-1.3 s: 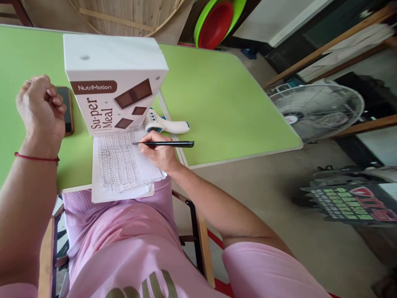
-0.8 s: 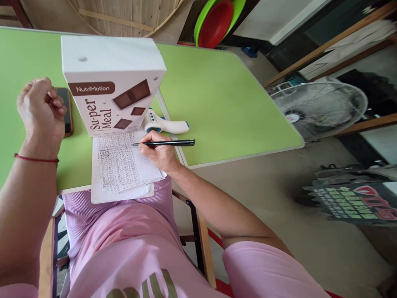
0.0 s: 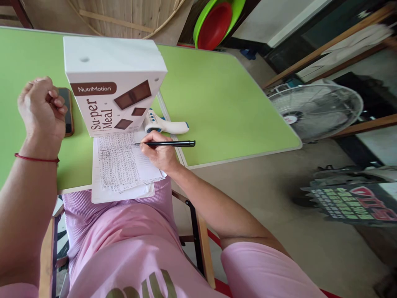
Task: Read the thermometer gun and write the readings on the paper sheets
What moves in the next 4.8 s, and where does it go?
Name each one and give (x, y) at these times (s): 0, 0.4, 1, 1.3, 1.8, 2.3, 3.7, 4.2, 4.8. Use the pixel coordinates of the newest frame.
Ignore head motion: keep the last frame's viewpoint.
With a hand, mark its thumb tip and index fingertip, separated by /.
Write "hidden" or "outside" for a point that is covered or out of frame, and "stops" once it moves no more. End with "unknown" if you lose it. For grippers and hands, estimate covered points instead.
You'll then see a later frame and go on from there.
white and blue thermometer gun: (163, 125) (163, 125) (163, 125) (163, 125) (163, 125) (163, 125) (154, 125) (174, 147) (141, 153)
white NutriMotion Super Meal box: (115, 92) (115, 92) (115, 92) (115, 92) (115, 92) (115, 92) (111, 97) (116, 98) (121, 99)
left hand: (60, 91)/(44, 92) (60, 91)/(43, 92) (57, 93)/(42, 92) (58, 93)/(42, 92) (60, 92)/(43, 93) (110, 159)/(115, 146) (114, 132)/(97, 99) unknown
right hand: (142, 145)/(145, 148) (141, 144)/(144, 147) (144, 143)/(147, 147) (144, 144)/(147, 147) (143, 143)/(146, 147) (143, 144)/(145, 147) (162, 134)/(154, 116) (160, 165)/(157, 158) (132, 162)/(130, 159)

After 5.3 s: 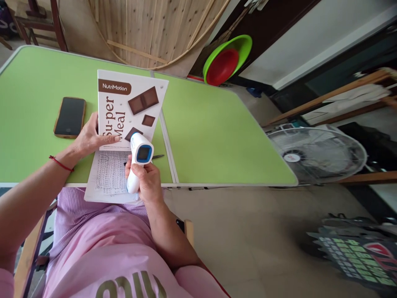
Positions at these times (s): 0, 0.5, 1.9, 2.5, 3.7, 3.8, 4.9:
black pen: (154, 157) (154, 157) (154, 157) (154, 157) (168, 144) (166, 146) (162, 153)
white and blue thermometer gun: (138, 158) (138, 158) (156, 139) (155, 138) (159, 136) stops
stack of handwritten paper sheets: (114, 175) (114, 175) (114, 175) (127, 168) stops
left hand: (123, 140)/(116, 120) (119, 140)/(111, 122) (119, 186)/(116, 154) (125, 190)/(125, 158) (142, 199)/(147, 175) (142, 201)/(147, 175) (138, 196)/(143, 171)
right hand: (130, 164)/(128, 164) (129, 165)/(129, 164) (157, 149)/(157, 136) (153, 145)/(154, 134) (148, 149)/(148, 149) (144, 152)/(145, 152) (140, 154)/(144, 158)

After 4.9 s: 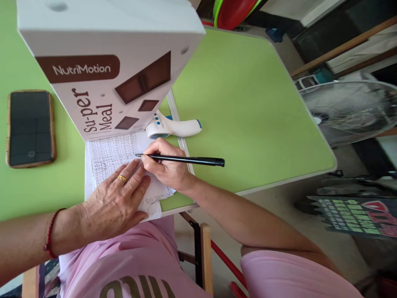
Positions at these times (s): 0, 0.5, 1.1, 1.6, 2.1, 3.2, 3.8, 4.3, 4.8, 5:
black pen: (181, 159) (182, 157) (183, 157) (184, 159) (188, 155) (187, 156) (175, 182) (157, 172) (130, 176) (130, 176)
white and blue thermometer gun: (170, 127) (170, 127) (170, 127) (170, 127) (170, 127) (170, 127) (170, 127) (170, 127) (162, 125) (228, 89)
white NutriMotion Super Meal box: (113, 74) (113, 74) (113, 74) (113, 74) (113, 74) (113, 74) (113, 74) (113, 74) (108, 86) (101, 78)
left hand: (146, 210)/(149, 177) (145, 211)/(148, 177) (144, 210)/(148, 177) (145, 210)/(149, 177) (143, 208)/(146, 179) (144, 208)/(147, 179) (142, 200)/(142, 182) (108, 153)/(64, 136) (110, 131)/(79, 98) (99, 125)/(82, 104)
right hand: (143, 156)/(148, 161) (144, 155)/(151, 161) (145, 154)/(151, 161) (146, 154)/(153, 161) (149, 153)/(156, 158) (147, 153)/(154, 159) (163, 149)/(157, 154) (168, 145)/(159, 145) (168, 136)/(160, 124) (179, 131)/(180, 112)

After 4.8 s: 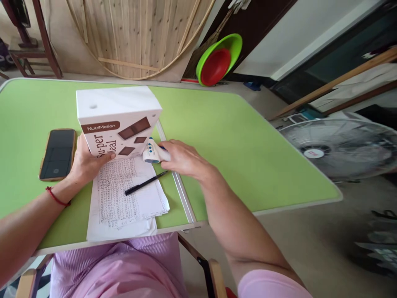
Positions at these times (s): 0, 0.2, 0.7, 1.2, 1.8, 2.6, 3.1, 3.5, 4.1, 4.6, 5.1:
black pen: (146, 182) (146, 182) (146, 182) (146, 182) (146, 182) (146, 182) (146, 182) (146, 182) (180, 173) (176, 181) (175, 183)
white and blue thermometer gun: (156, 153) (178, 133) (143, 172) (142, 177) (141, 177) (163, 144) (160, 151) (160, 157) stops
left hand: (118, 155)/(99, 134) (111, 150)/(101, 137) (118, 155)/(109, 148) (120, 159)/(112, 149) (121, 160)/(114, 147) unknown
right hand: (164, 163)/(158, 153) (166, 156)/(167, 144) (137, 192)/(138, 183) (134, 193)/(137, 191) (131, 191)/(137, 190) (159, 164)/(163, 154) (162, 160)/(161, 152) (160, 175)/(156, 176) (151, 177)/(151, 176) (146, 179)/(150, 185) (146, 180)/(151, 185)

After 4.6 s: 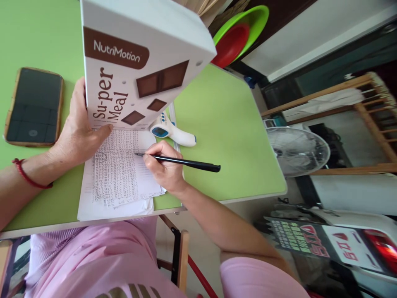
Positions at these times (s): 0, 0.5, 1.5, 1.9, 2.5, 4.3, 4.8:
black pen: (179, 161) (178, 162) (179, 162) (184, 160) (183, 159) (139, 161) (139, 161)
white and blue thermometer gun: (171, 132) (171, 132) (171, 132) (171, 132) (171, 132) (221, 112) (164, 178)
white NutriMotion Super Meal box: (140, 70) (140, 70) (140, 70) (140, 70) (140, 70) hidden (152, 100)
right hand: (145, 154)/(148, 161) (145, 155)/(149, 162) (146, 154)/(150, 161) (150, 153)/(154, 160) (150, 154)/(155, 161) (195, 132)/(199, 116) (145, 193)/(141, 177)

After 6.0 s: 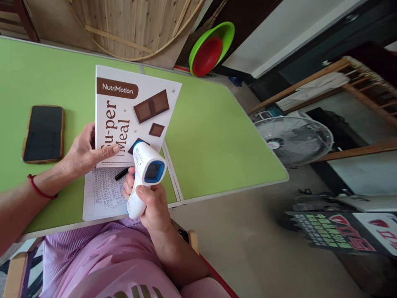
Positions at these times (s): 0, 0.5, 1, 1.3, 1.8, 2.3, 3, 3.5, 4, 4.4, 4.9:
black pen: (124, 172) (124, 172) (124, 172) (124, 172) (124, 172) (124, 172) (124, 172) (124, 172) (124, 172) (125, 156) (203, 155)
white and blue thermometer gun: (145, 173) (156, 171) (170, 142) (159, 137) stops
white NutriMotion Super Meal box: (133, 116) (129, 111) (119, 101) (113, 96) stops
right hand: (134, 188)/(131, 181) (143, 187)/(140, 180) (162, 153)/(165, 144) (156, 147)/(158, 141) (151, 150)/(144, 147) (148, 158)/(140, 157) (148, 162)/(140, 161) (143, 161)/(137, 161) (144, 155)/(141, 154) (140, 161)/(134, 161) (156, 165)/(159, 165)

